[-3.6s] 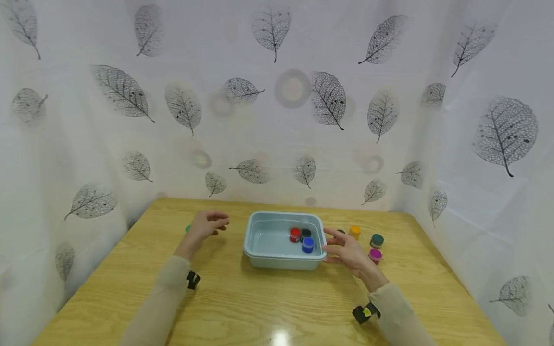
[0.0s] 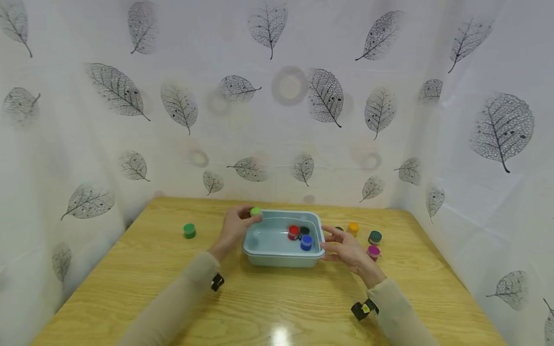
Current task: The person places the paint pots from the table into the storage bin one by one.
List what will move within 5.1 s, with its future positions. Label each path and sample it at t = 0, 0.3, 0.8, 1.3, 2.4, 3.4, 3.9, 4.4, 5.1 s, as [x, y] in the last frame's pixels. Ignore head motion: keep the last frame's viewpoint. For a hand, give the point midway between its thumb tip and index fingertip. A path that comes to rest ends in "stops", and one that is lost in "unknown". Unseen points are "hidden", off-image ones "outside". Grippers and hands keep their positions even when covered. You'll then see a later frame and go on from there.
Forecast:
lime green paint pot: [255, 213] [263, 216] [275, 225] [281, 232] [290, 243] [295, 242] stops
left hand: [259, 213] [265, 216] [276, 226] [284, 234] [292, 245] [290, 243] [289, 235] [282, 224] [253, 216]

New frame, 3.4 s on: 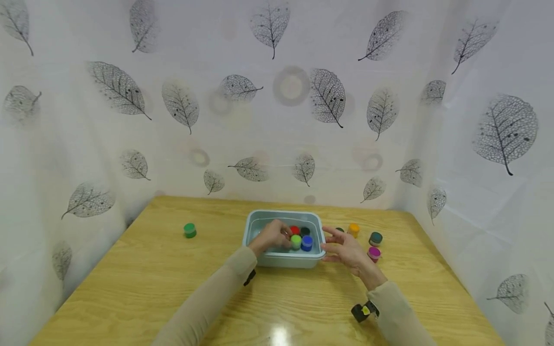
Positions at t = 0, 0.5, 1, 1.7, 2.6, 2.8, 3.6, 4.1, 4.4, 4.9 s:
green paint pot: [190, 230] [190, 230] [190, 230] [190, 230] [190, 230] [190, 230] [190, 230] [190, 230] [191, 230] [199, 223]
left hand: [291, 243] [290, 236] [283, 224] [254, 216] [214, 212] [203, 210] [191, 222] [191, 229] [192, 229] [201, 222]

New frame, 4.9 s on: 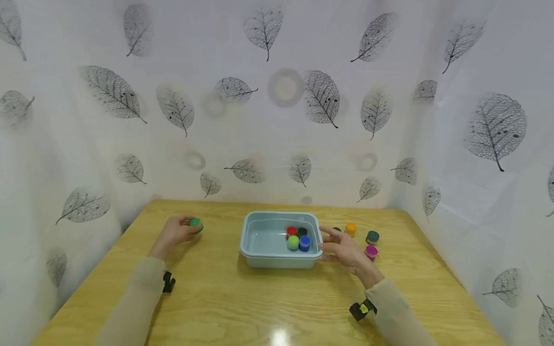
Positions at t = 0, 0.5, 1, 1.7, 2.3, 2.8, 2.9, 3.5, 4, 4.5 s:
green paint pot: [196, 225] [208, 217] [226, 216] [257, 215] [273, 224] [278, 229] [279, 229] [279, 236] stops
left hand: [198, 224] [212, 215] [230, 214] [261, 216] [275, 226] [279, 230] [280, 231] [279, 237] stops

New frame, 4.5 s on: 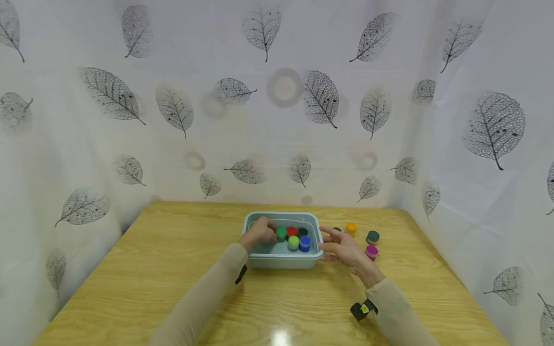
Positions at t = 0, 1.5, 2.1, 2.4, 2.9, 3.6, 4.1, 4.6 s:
ochre yellow paint pot: hidden [349, 254] [349, 254] [349, 254] [344, 255] [336, 237] [321, 232] [299, 235]
left hand: [276, 236] [250, 228] [246, 235] [246, 235] [245, 235] stops
right hand: [319, 237] [344, 230] [346, 240] [347, 245] [342, 253] [334, 236] [319, 232] [296, 235]

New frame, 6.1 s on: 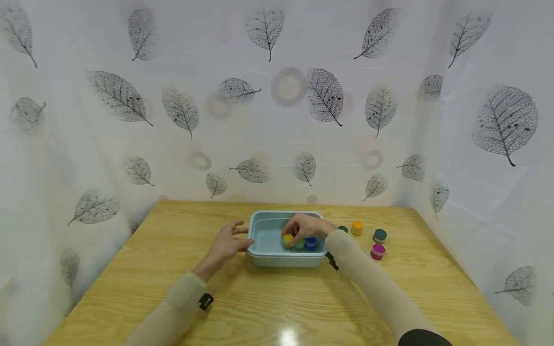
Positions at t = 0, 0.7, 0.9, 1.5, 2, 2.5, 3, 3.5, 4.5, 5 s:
magenta paint pot: [377, 252] [377, 252] [377, 252] [377, 252] [377, 252] [377, 252] [377, 253] [371, 250] [336, 231] [313, 226]
right hand: [286, 241] [287, 240] [290, 236] [320, 227] [359, 238] [378, 247] [377, 253] [371, 250] [335, 231] [311, 228]

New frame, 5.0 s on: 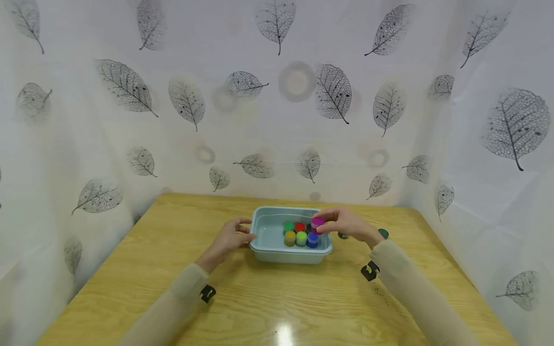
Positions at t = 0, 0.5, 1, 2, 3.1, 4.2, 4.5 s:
magenta paint pot: [318, 224] [300, 226] [290, 224] [280, 233] stops
right hand: [315, 226] [296, 227] [286, 224] [278, 231] [291, 220] [331, 218] [339, 221]

